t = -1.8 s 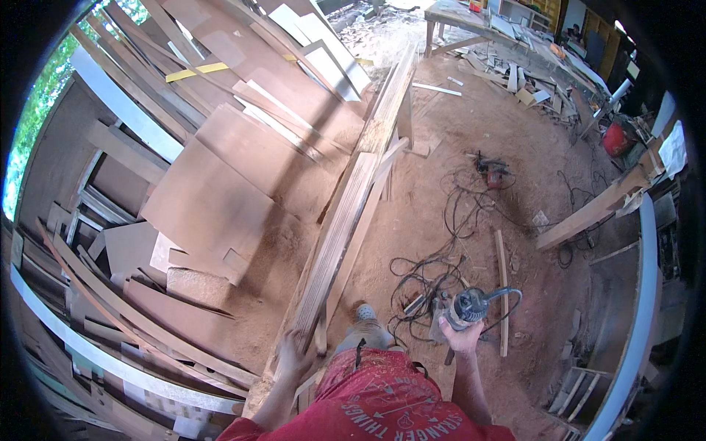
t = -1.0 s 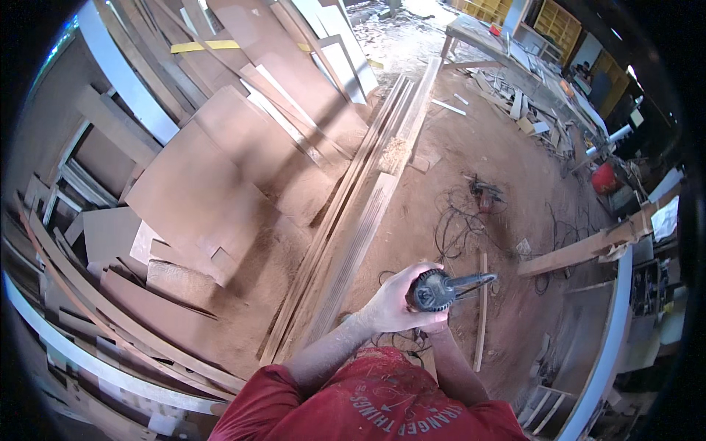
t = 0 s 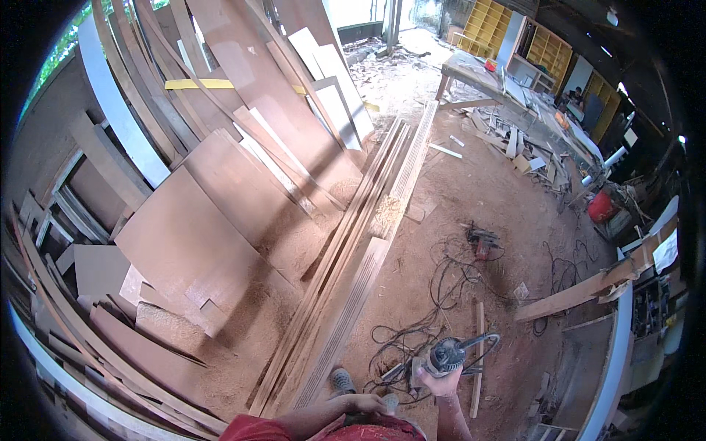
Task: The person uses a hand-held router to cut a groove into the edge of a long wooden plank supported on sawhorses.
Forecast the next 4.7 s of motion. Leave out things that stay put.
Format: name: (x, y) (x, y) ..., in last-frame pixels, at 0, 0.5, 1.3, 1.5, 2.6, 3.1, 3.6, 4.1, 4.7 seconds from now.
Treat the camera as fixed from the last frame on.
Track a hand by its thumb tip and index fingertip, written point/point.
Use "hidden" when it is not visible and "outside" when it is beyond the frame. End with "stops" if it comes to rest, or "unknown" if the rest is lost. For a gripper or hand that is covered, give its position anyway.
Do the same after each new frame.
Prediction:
hand-held corded router: (442, 359) (455, 364) (402, 298) (373, 285) (379, 249) (366, 270) (377, 240) (351, 296) (366, 257)
long grooved wooden plank: (347, 318) (347, 318) (346, 318) (347, 327) (343, 322) (342, 325) (345, 322) (339, 338) (341, 333)
left hand: (383, 411)/(380, 414) (369, 412)/(364, 404) (332, 369)/(317, 348) (336, 371)/(322, 349) (336, 369)/(321, 346) (332, 370)/(318, 348) (334, 369)/(320, 345) (331, 378)/(318, 356) (330, 377)/(316, 354)
right hand: (419, 370)/(433, 353) (436, 377)/(444, 362) (374, 307)/(383, 302) (350, 292)/(359, 291) (357, 259)/(374, 256) (347, 276)/(362, 273) (358, 250)/(376, 247) (334, 303)/(354, 298) (349, 267)/(368, 267)

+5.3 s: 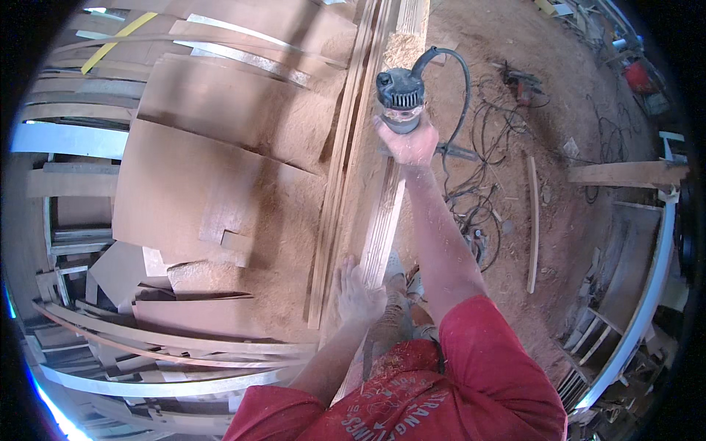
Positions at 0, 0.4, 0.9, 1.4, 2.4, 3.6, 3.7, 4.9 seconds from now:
hand-held corded router: (400, 100) (376, 167) (380, 132) (389, 120) (394, 106) (392, 123) (392, 125) (369, 157)
right hand: (375, 121)/(400, 106) (363, 177)/(389, 157) (364, 154)/(390, 141) (369, 136)/(397, 124) (370, 131)/(396, 123) (368, 139)/(393, 129) (368, 139)/(393, 129) (356, 168)/(383, 143)

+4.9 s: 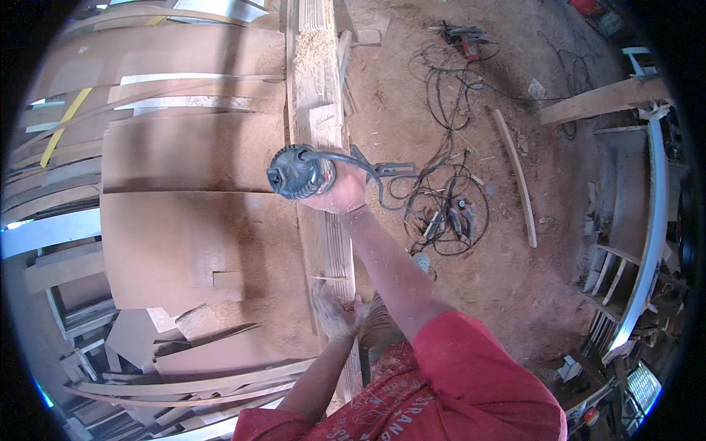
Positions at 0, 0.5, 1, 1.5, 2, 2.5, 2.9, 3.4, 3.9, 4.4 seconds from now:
hand-held corded router: (303, 173) (298, 108) (299, 128) (304, 96) (314, 133) (298, 174) (292, 171) (295, 94) (293, 118) (298, 137)
long grooved wooden plank: (338, 249) (336, 248) (337, 242) (339, 235) (340, 237) (335, 254) (331, 257) (332, 242) stops
right hand: (294, 188)/(313, 154) (286, 141)/(316, 134) (287, 152)/(316, 136) (291, 135)/(318, 117) (296, 154)/(319, 131) (292, 197)/(320, 174) (290, 193)/(317, 165) (285, 128)/(312, 123) (285, 142)/(318, 126) (290, 156)/(316, 130)

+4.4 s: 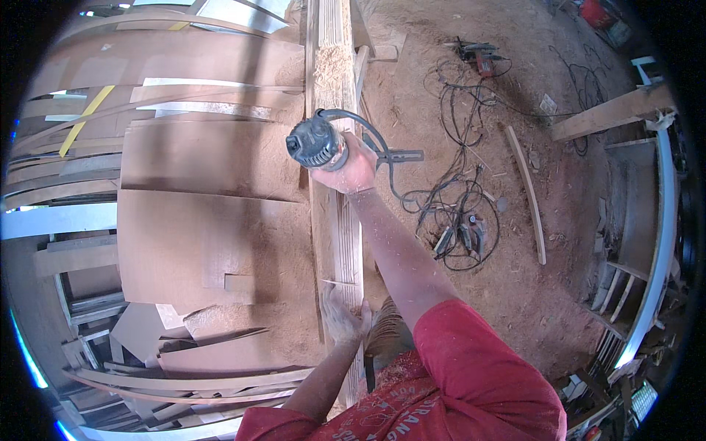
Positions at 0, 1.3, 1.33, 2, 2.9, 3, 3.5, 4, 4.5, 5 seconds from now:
hand-held corded router: (318, 146) (314, 191) (315, 193) (318, 145) (340, 212) (342, 209) (326, 220) (334, 159) (338, 219) (334, 175)
long grooved wooden plank: (347, 249) (346, 260) (345, 260) (350, 249) (359, 272) (357, 275) (350, 274) (359, 257) (357, 273) (359, 261)
right hand: (310, 163)/(335, 140) (306, 205)/(332, 176) (305, 206)/(330, 177) (306, 166)/(335, 142) (326, 231)/(351, 217) (328, 230)/(351, 218) (322, 235)/(347, 204) (322, 183)/(348, 153) (323, 236)/(346, 211) (318, 195)/(341, 164)

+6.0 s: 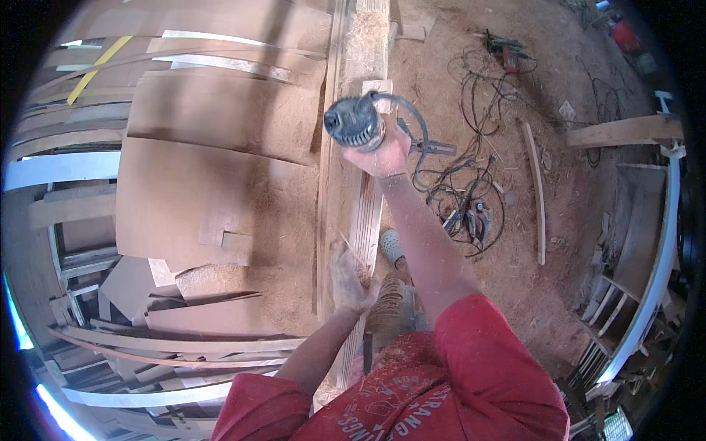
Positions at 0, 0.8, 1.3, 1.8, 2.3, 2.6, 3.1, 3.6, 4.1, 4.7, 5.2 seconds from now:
hand-held corded router: (356, 125) (349, 169) (347, 164) (348, 180) (345, 180) (348, 188) (356, 111) (356, 152) (338, 198) (349, 151) (347, 201)
long grooved wooden plank: (366, 225) (364, 228) (360, 237) (364, 233) (361, 238) (363, 232) (365, 223) (366, 236) (355, 251) (361, 232) (361, 257)
left hand: (372, 276)/(348, 247) (371, 276)/(349, 248) (374, 276)/(349, 247) (375, 276)/(348, 245) (374, 277)/(349, 247) (374, 277)/(347, 246) (374, 274)/(345, 245) (344, 303)/(319, 295) (334, 297)/(316, 295) (340, 291)/(330, 294) (341, 290)/(328, 292)
right hand: (340, 144)/(366, 120) (334, 179)/(361, 150) (333, 187)/(362, 171) (329, 195)/(360, 164) (331, 194)/(360, 175) (334, 191)/(360, 167) (336, 133)/(365, 117) (337, 174)/(363, 158) (321, 216)/(349, 196) (332, 175)/(357, 152) (332, 224)/(358, 209)

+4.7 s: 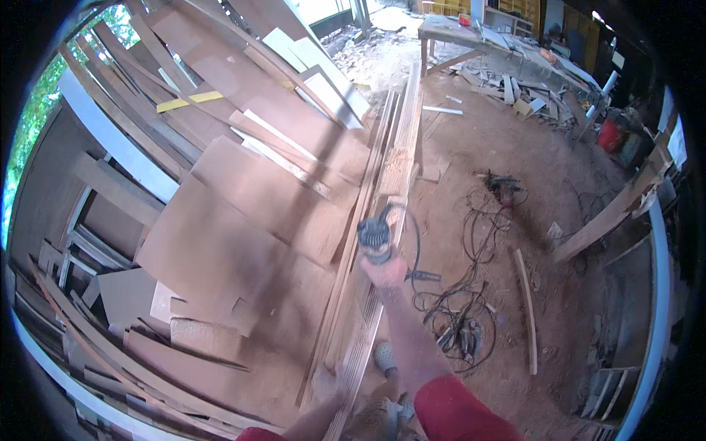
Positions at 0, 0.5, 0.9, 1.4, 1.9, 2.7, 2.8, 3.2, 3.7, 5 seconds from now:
hand-held corded router: (376, 240) (367, 277) (368, 272) (367, 278) (357, 292) (350, 304) (345, 313) (351, 302) (378, 237) (378, 234)
long grooved wooden plank: (368, 318) (365, 338) (364, 327) (364, 340) (359, 343) (363, 326) (364, 322) (362, 333) (368, 325) (367, 325)
right hand: (361, 254)/(381, 243) (352, 292)/(373, 287) (352, 283)/(374, 278) (349, 295)/(371, 289) (343, 307)/(366, 303) (338, 317)/(360, 311) (335, 325)/(358, 320) (344, 309)/(368, 301) (361, 255)/(383, 243) (362, 252)/(383, 241)

